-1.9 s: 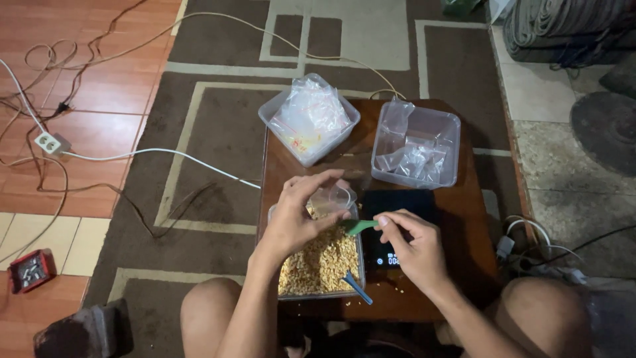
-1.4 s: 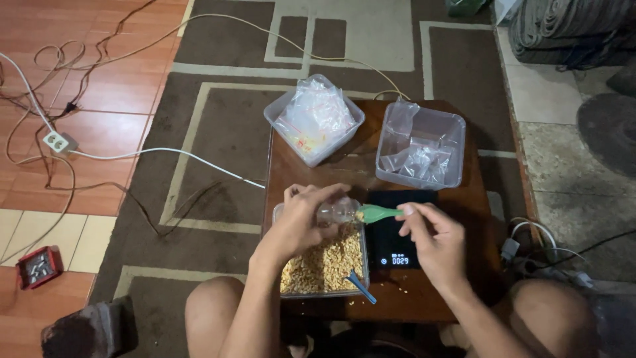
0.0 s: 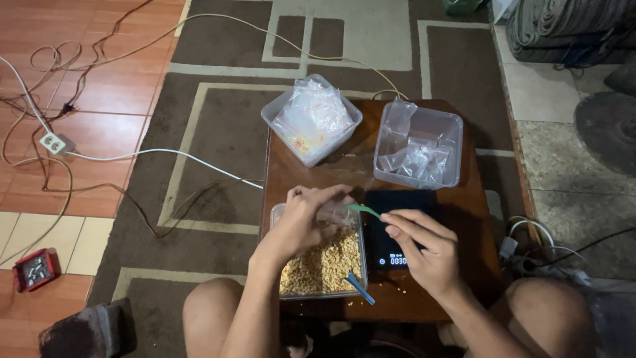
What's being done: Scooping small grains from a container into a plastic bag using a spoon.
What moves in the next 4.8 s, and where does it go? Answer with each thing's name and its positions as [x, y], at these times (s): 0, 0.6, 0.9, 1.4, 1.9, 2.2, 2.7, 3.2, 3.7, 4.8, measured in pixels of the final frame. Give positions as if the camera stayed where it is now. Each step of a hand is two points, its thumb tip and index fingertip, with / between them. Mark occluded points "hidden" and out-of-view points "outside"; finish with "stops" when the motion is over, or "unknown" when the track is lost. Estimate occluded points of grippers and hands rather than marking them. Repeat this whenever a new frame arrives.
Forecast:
green plastic spoon: [369, 210] [378, 224] [366, 238] [368, 237] [381, 226] [374, 218] [368, 217] [388, 211] [364, 234] [380, 227]
small clear plastic bag: [336, 214] [334, 206] [334, 197] [333, 206] [334, 212] [337, 217] [337, 218] [332, 198] [325, 191] [339, 217]
left hand: [336, 236]/[348, 190] [338, 220]/[347, 179] [340, 208]/[345, 169] [341, 225]/[345, 177] [335, 233]/[344, 186] [339, 243]/[352, 195] [337, 242]/[348, 196] [339, 214]/[343, 174] [326, 194]/[318, 150] [337, 237]/[344, 195]
right hand: [390, 223]/[381, 215] [394, 220]/[386, 219] [377, 229]/[371, 234] [384, 227]/[378, 232] [405, 214]/[395, 216] [397, 218]/[389, 215] [388, 224]/[378, 216] [416, 211]/[405, 209] [379, 228]/[371, 231] [401, 218]/[392, 219]

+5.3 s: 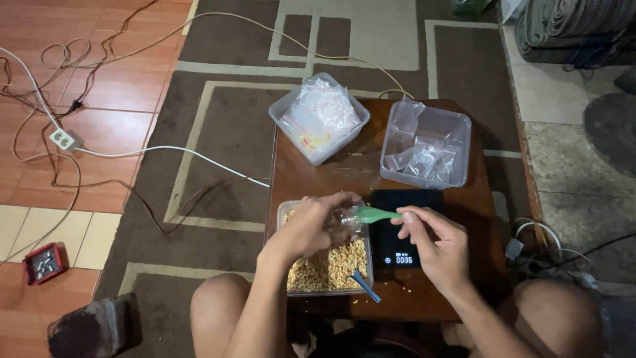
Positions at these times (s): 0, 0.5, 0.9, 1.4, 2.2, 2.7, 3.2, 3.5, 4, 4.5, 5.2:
green plastic spoon: [381, 214] [378, 213] [381, 213] [380, 210] [367, 224] [361, 219] [372, 220] [375, 216] [369, 221] [362, 227] [349, 245]
small clear plastic bag: [346, 219] [345, 217] [345, 216] [344, 215] [324, 184] [332, 190] [333, 193] [333, 193] [335, 199] [335, 200] [296, 253]
left hand: [347, 242]/[356, 200] [348, 242]/[355, 199] [350, 242]/[358, 196] [348, 240]/[357, 193] [329, 191]/[311, 139] [347, 201]/[326, 149] [353, 209]/[338, 159] [354, 210]/[340, 160] [350, 214]/[344, 164] [350, 214]/[342, 164] [308, 257]/[288, 220]
right hand: [407, 214]/[396, 210] [401, 218]/[391, 213] [404, 216]/[394, 214] [403, 224]/[399, 213] [372, 235]/[367, 218] [374, 225]/[365, 221] [389, 215]/[379, 217] [392, 213]/[383, 214] [386, 217]/[378, 219] [377, 221]/[369, 224] [358, 235]/[356, 233]

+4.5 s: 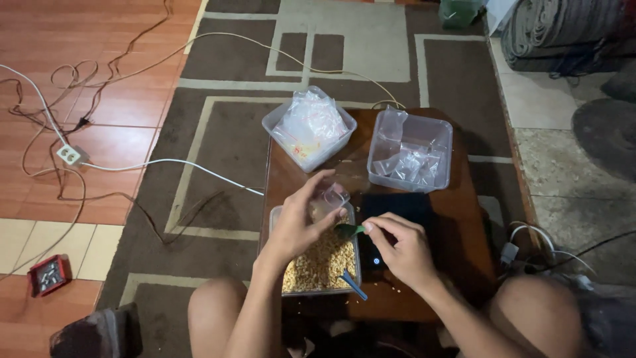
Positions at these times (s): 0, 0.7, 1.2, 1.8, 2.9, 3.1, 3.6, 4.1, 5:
green plastic spoon: [354, 230] [343, 249] [343, 252] [364, 256] [359, 273] [357, 277] [355, 274] [361, 270] [367, 263]
small clear plastic bag: [328, 204] [292, 257] [292, 309] [303, 313] [292, 309] [293, 305] [299, 303] [303, 305] [305, 307]
left hand: [342, 218]/[333, 170] [303, 261]/[284, 225] [304, 316]/[286, 281] [318, 327]/[293, 280] [291, 313]/[269, 271] [304, 315]/[255, 267] [312, 314]/[271, 268] [317, 316]/[275, 267] [326, 319]/[291, 267]
right hand: [368, 224]/[360, 227] [352, 239]/[350, 237] [352, 244]/[350, 238] [389, 253]/[381, 248] [376, 270]/[371, 264] [372, 272]/[367, 265] [367, 271]/[360, 262] [374, 268]/[369, 257] [381, 259]/[376, 252]

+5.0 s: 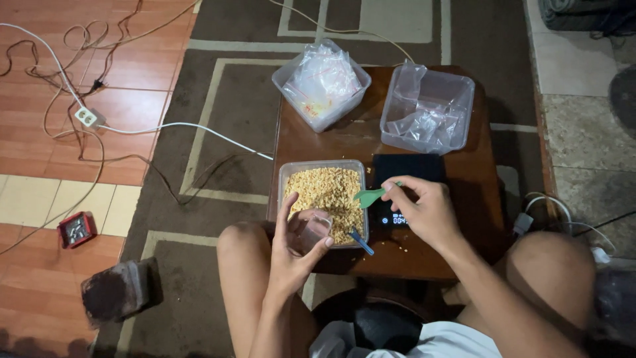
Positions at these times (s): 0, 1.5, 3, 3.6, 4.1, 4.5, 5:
green plastic spoon: [375, 195] [354, 198] [355, 199] [365, 195] [369, 187] [343, 203] [359, 198]
small clear plastic bag: [311, 232] [315, 231] [296, 230] [306, 225] [312, 219] stops
left hand: [331, 243]/[298, 194] [334, 244]/[305, 194] [277, 220]/[278, 192] [311, 232]/[292, 193] [326, 232]/[305, 192] [330, 233]/[306, 192] [322, 228]/[301, 191]
right hand: [388, 189]/[383, 185] [381, 204]/[372, 195] [368, 196]/[360, 196] [377, 187]/[374, 186] [389, 180]/[378, 179] [364, 206]/[354, 197] [375, 197]/[369, 191]

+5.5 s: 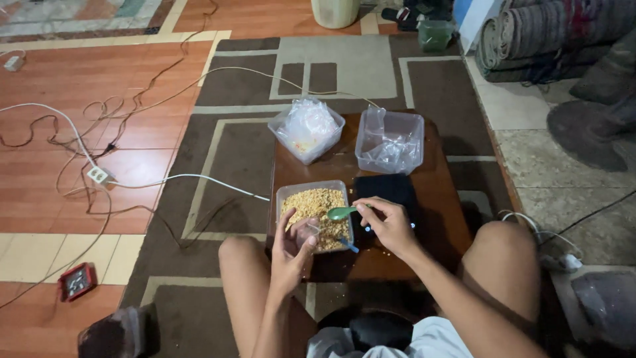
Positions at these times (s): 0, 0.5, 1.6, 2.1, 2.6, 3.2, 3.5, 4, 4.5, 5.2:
green plastic spoon: [345, 211] [344, 229] [348, 235] stops
small clear plastic bag: [307, 237] [302, 249] [298, 247] [312, 251] [317, 253] [317, 251] [320, 252] [317, 252] [318, 251] [322, 251]
left hand: [314, 242]/[295, 210] [307, 249]/[283, 217] [306, 252]/[282, 221] [321, 259]/[302, 228] [323, 258]/[307, 230] [326, 257]/[306, 228] [330, 258]/[311, 228] [329, 258]/[309, 227] [330, 258]/[310, 228] [335, 259]/[313, 228]
right hand: [360, 210]/[353, 206] [356, 226]/[350, 225] [362, 242]/[360, 234] [358, 252]/[358, 240] [353, 246]/[357, 237] [364, 238]/[364, 231] stops

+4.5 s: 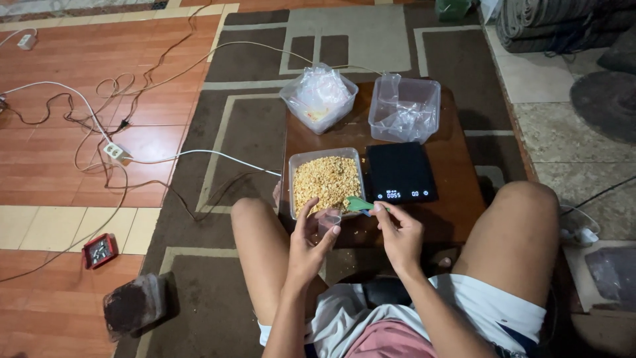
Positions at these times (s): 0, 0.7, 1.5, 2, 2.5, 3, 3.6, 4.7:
green plastic spoon: [363, 205] [359, 206] [353, 210] [360, 185] [349, 192] [353, 183] [355, 173] [363, 176]
small clear plastic bag: [327, 223] [331, 223] [331, 225] [326, 220] [303, 209] [316, 204] [326, 201] [326, 201]
left hand: [340, 231]/[318, 199] [345, 231]/[321, 199] [344, 231]/[320, 199] [334, 224]/[311, 196] [301, 211]/[284, 180] [320, 208]/[305, 176] [335, 210]/[321, 180] [333, 208]/[319, 178]
right hand: [376, 209]/[375, 203] [379, 207]/[375, 202] [376, 213]/[369, 209] [369, 178]/[366, 180] [357, 185]/[353, 182] [365, 177]/[362, 175] [379, 168]/[370, 168] [376, 172]/[371, 171]

